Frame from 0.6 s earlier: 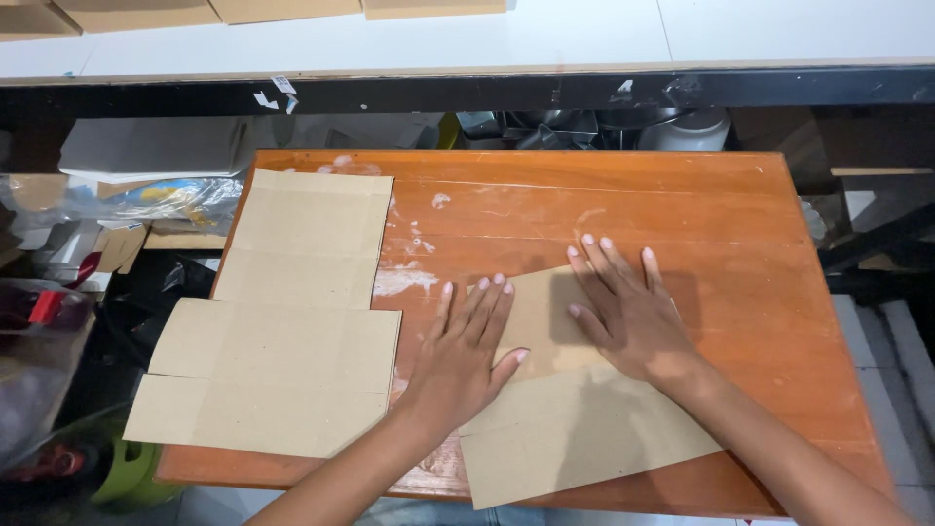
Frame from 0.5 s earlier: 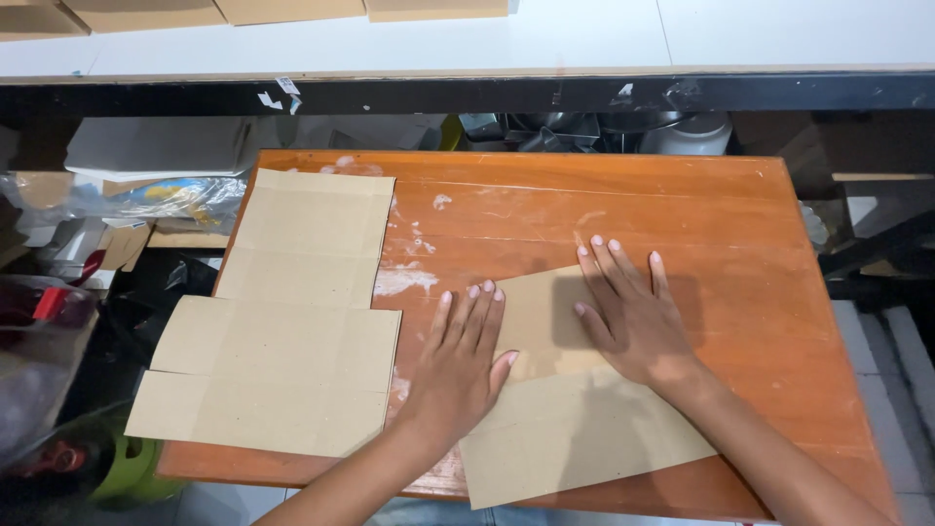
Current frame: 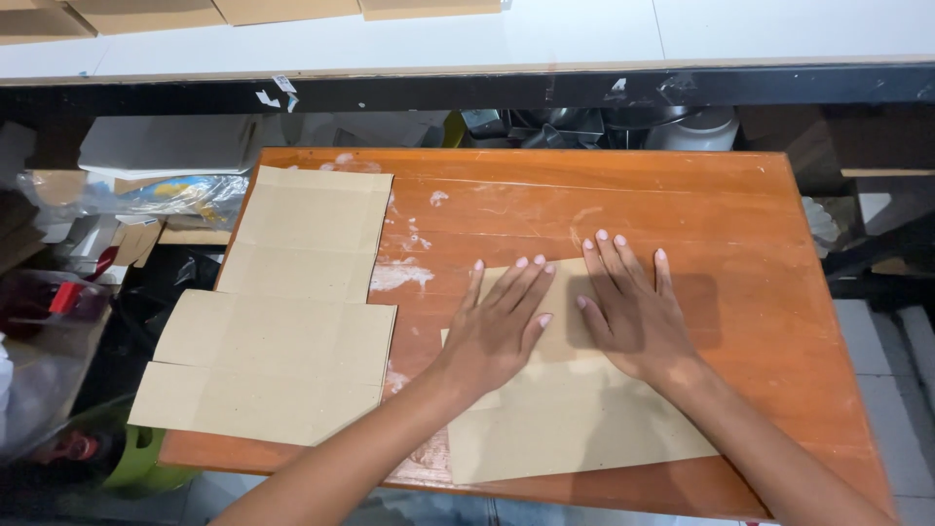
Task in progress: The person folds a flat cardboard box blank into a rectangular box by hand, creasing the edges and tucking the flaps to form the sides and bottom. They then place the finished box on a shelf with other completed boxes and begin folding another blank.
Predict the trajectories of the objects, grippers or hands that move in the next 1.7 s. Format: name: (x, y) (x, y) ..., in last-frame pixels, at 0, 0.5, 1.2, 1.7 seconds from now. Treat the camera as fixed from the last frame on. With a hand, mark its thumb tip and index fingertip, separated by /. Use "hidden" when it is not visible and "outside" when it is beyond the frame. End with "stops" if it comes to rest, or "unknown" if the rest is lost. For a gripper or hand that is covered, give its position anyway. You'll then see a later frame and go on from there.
brown cardboard box blank: (573, 368) (569, 366) (574, 357) (568, 345)
left hand: (549, 317)/(551, 271) (473, 356)/(463, 301) (484, 475)/(490, 412) (475, 442)/(468, 387)
right hand: (581, 299)/(587, 248) (567, 345)/(567, 262) (612, 193)/(585, 160) (524, 299)/(510, 251)

